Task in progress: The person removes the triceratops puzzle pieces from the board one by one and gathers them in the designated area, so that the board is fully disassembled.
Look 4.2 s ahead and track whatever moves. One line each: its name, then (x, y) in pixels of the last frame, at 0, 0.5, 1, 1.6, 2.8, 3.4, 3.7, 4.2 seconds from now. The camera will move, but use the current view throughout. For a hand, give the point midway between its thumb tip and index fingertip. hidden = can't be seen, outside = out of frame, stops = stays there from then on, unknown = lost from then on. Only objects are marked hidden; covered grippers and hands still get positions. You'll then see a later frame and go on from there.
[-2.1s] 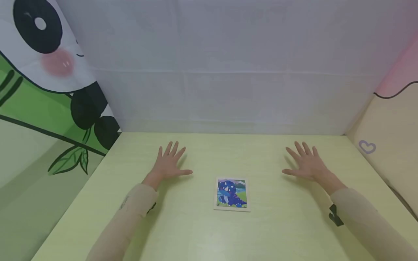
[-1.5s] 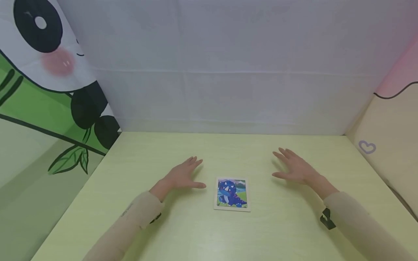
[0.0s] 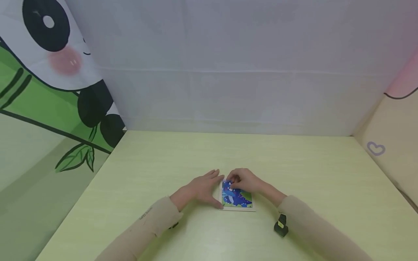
puzzle corner piece with blue frill and pink sky: (227, 184) (227, 184) (228, 183) (228, 184) (229, 182) (240, 177) (251, 173) (265, 172)
right hand: (222, 183) (222, 184) (222, 184) (223, 184) (223, 183) (237, 176) (247, 172) (261, 171)

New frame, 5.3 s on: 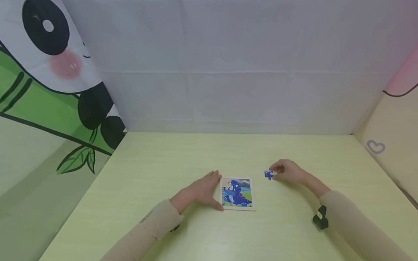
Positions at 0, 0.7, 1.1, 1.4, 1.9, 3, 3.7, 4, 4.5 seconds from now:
puzzle edge piece with blue dinosaur head: (236, 183) (236, 183) (236, 183) (236, 183) (236, 183) (235, 182) (235, 182) (239, 179) (260, 172)
right hand: (265, 173) (256, 171) (238, 178) (232, 181) (231, 183) (230, 183) (230, 182) (234, 180) (256, 173)

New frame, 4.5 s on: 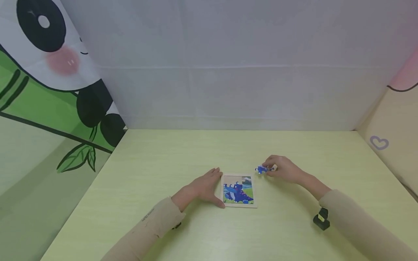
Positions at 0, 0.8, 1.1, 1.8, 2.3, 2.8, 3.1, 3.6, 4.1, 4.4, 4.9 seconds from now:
puzzle edge piece with blue dinosaur head: (261, 170) (283, 170) stops
right hand: (258, 170) (279, 169) (279, 170) (280, 171) (279, 169) (261, 169) (247, 175) (241, 180) stops

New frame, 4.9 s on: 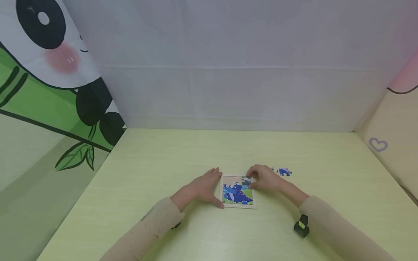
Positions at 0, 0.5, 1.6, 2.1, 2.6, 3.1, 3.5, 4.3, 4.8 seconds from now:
puzzle corner piece with green hills and sky: (246, 181) (246, 182) (252, 180) (277, 176) (295, 173) stops
right hand: (241, 182) (240, 181) (247, 178) (273, 175) (291, 172) (292, 171) (292, 172) (279, 167) (248, 173)

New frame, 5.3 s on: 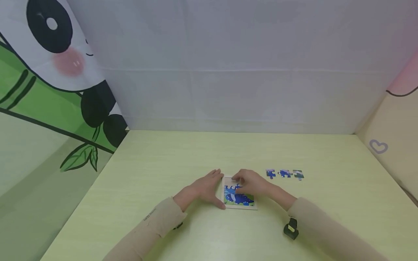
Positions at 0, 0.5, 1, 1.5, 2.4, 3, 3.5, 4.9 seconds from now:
light blue puzzle edge piece: (229, 191) (229, 191) (230, 190) (230, 190) (247, 185) (271, 184) (273, 185) (275, 183)
right hand: (227, 185) (222, 191) (223, 191) (223, 191) (239, 186) (264, 185) (266, 185) (261, 181)

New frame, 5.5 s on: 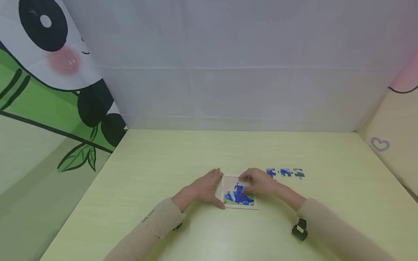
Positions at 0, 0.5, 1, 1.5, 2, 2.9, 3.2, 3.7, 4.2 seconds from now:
dark blue puzzle piece with dinosaur body: (238, 190) (238, 190) (239, 189) (238, 188) (238, 188) (244, 185) (256, 185) (280, 184) (288, 186)
right hand: (235, 185) (232, 189) (232, 188) (231, 188) (231, 188) (239, 185) (251, 185) (274, 183) (284, 185)

